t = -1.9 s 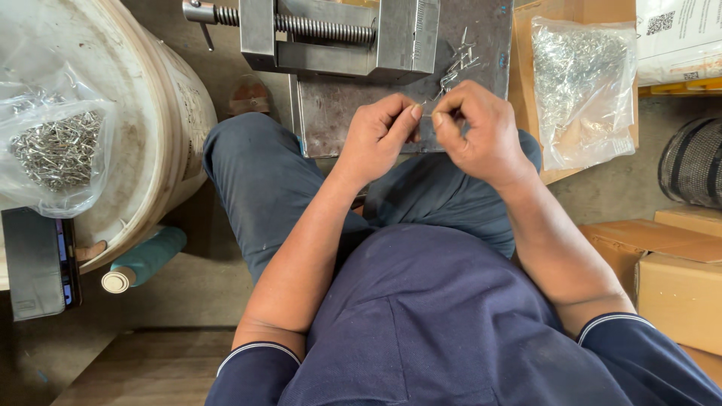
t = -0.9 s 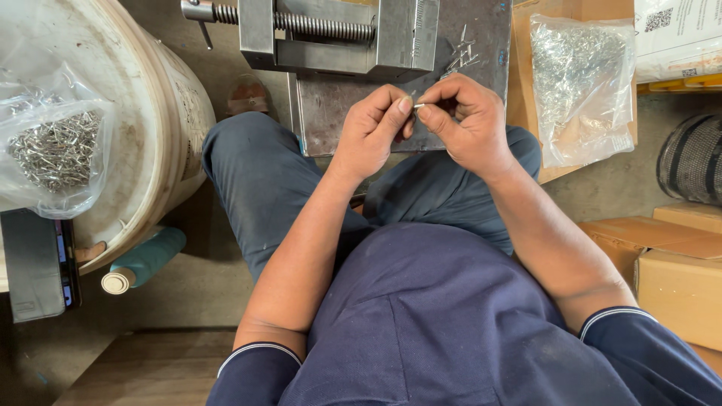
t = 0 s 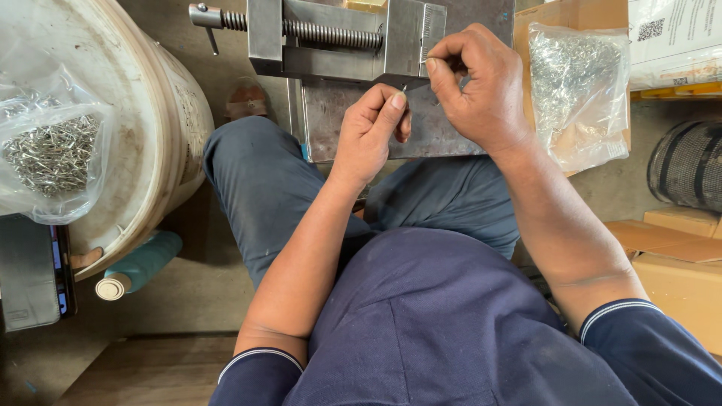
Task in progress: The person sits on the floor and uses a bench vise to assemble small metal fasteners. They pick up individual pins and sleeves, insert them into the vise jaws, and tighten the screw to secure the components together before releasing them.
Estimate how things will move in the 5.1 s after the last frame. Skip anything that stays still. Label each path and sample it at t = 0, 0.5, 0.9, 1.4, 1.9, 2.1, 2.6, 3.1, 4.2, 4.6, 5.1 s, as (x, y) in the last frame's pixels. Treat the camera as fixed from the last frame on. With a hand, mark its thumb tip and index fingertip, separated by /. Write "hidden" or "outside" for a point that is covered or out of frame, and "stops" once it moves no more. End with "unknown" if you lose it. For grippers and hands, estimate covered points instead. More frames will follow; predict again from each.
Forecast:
small metal pin: (404, 88) (405, 89) (408, 89) (421, 114) (427, 56) (427, 55) hidden hidden hidden hidden hidden
small metal pin: hidden hidden hidden hidden hidden hidden hidden (449, 103) (431, 116) (435, 82) (427, 69)
left hand: (400, 97)/(407, 111) (401, 97)/(408, 113) (402, 98)/(407, 114) (412, 113)/(413, 133) (411, 107)/(411, 107) (413, 109)/(410, 109) (414, 110)/(412, 110) (412, 112)/(411, 108) (422, 119)/(418, 135) (411, 109)/(417, 111) (418, 116)/(417, 114)
right hand: (431, 59)/(437, 57) (434, 59)/(440, 60) (438, 64)/(434, 51) (425, 117)/(425, 108) (441, 57)/(444, 56) (441, 55)/(445, 54) (448, 62)/(449, 48) (455, 112)/(457, 105) (437, 119)/(435, 109) (448, 83)/(452, 80) (441, 74)/(437, 64)

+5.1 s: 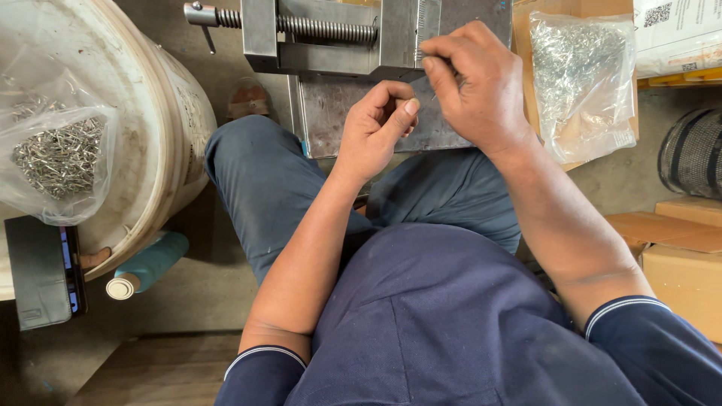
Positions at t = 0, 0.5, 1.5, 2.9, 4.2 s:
small metal pin: hidden hidden (428, 99) (435, 110) (423, 46)
left hand: (414, 105)/(414, 103) (411, 105)/(413, 101) (428, 111)/(433, 115) (434, 123)/(419, 130) (419, 107)/(418, 122)
right hand: (436, 61)/(431, 51) (465, 85)/(469, 78) (436, 97)/(439, 95) (442, 106)/(444, 105) (428, 45)/(433, 41)

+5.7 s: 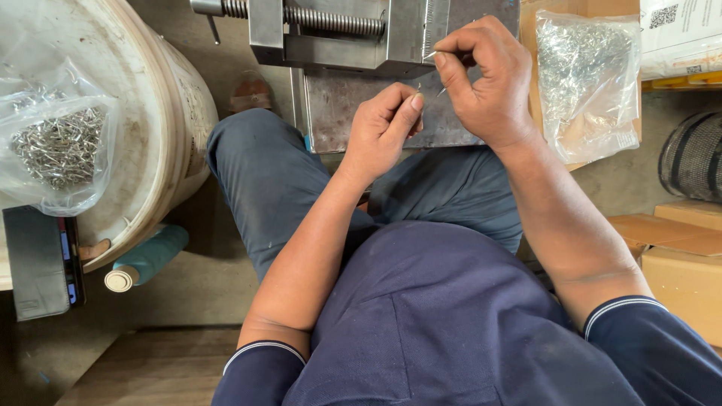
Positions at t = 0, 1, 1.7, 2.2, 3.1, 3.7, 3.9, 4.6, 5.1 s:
small metal pin: (420, 88) (433, 92) (242, 239) (393, 94) (421, 67) (417, 72) hidden hidden hidden
left hand: (418, 99)/(419, 113) (431, 103)/(427, 112) (241, 247)/(255, 250) (375, 119)/(373, 114) (423, 116)/(418, 85) (424, 115)/(418, 86) (422, 117)/(414, 84) (420, 113)/(416, 103) (423, 118)/(413, 125)
right hand: (441, 54)/(447, 51) (444, 92)/(441, 83) (255, 241)/(246, 234) (401, 92)/(403, 87) (427, 66)/(436, 67) (428, 71)/(429, 65) (455, 69)/(460, 62) (441, 90)/(448, 88) (432, 109)/(440, 106)

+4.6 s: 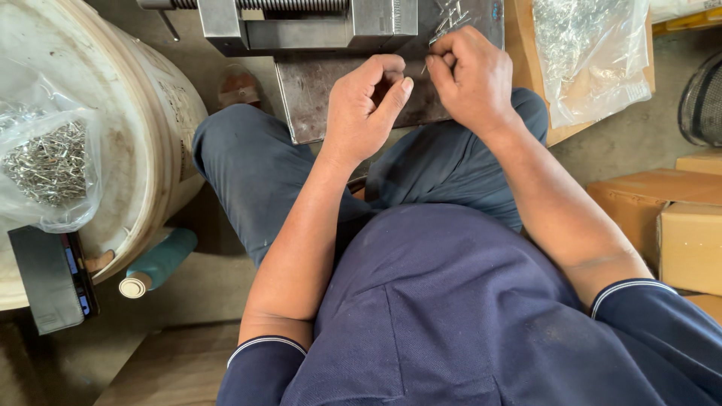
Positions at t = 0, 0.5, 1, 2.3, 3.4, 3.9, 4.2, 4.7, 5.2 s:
steel bench vise: (310, 14) (310, 14) (310, 14) (310, 14) (310, 14) (310, 14) (310, 14) (312, 1) (318, 1)
small metal pin: (425, 67) (420, 80) (411, 42) (398, 34) hidden hidden hidden hidden hidden
left hand: (409, 83)/(403, 73) (412, 88)/(403, 96) (408, 86)/(397, 51) (416, 92)/(404, 45) (408, 73)/(398, 38) (203, 56)/(202, 44) outside outside outside
right hand: (431, 54)/(438, 52) (421, 77)/(429, 72) (422, 37)/(430, 36) (401, 31)/(403, 24) (435, 86)/(440, 75) (446, 89)/(451, 80) (444, 80)/(446, 71) (446, 88)/(449, 80) (443, 88)/(446, 81)

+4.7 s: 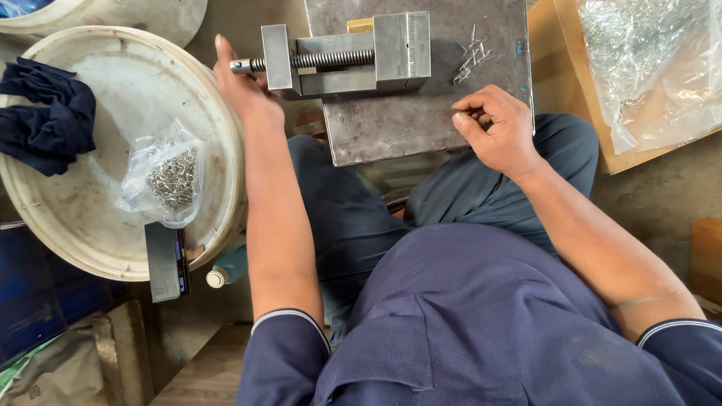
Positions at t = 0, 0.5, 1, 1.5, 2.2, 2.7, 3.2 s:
left hand: (216, 41)/(234, 49) (211, 46)/(238, 48) (230, 39)/(211, 21) (257, 97)/(236, 85) (245, 12)/(234, 32) (251, 27)/(245, 61) (234, 35)/(227, 47)
right hand: (457, 116)/(460, 109) (455, 116)/(458, 110) (454, 114)/(456, 108) (454, 114)/(456, 109) (353, 95)/outside (364, 79)/(365, 16) (339, 59)/(340, 1)

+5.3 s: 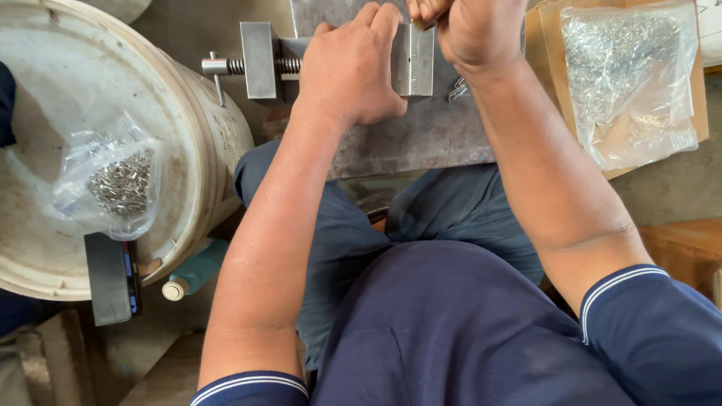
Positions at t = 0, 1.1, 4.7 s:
steel bench vise: (336, 64) (340, 58) (304, 84)
left hand: (393, 105)/(388, 33) (391, 95)/(393, 31) (262, 78)/(248, 74)

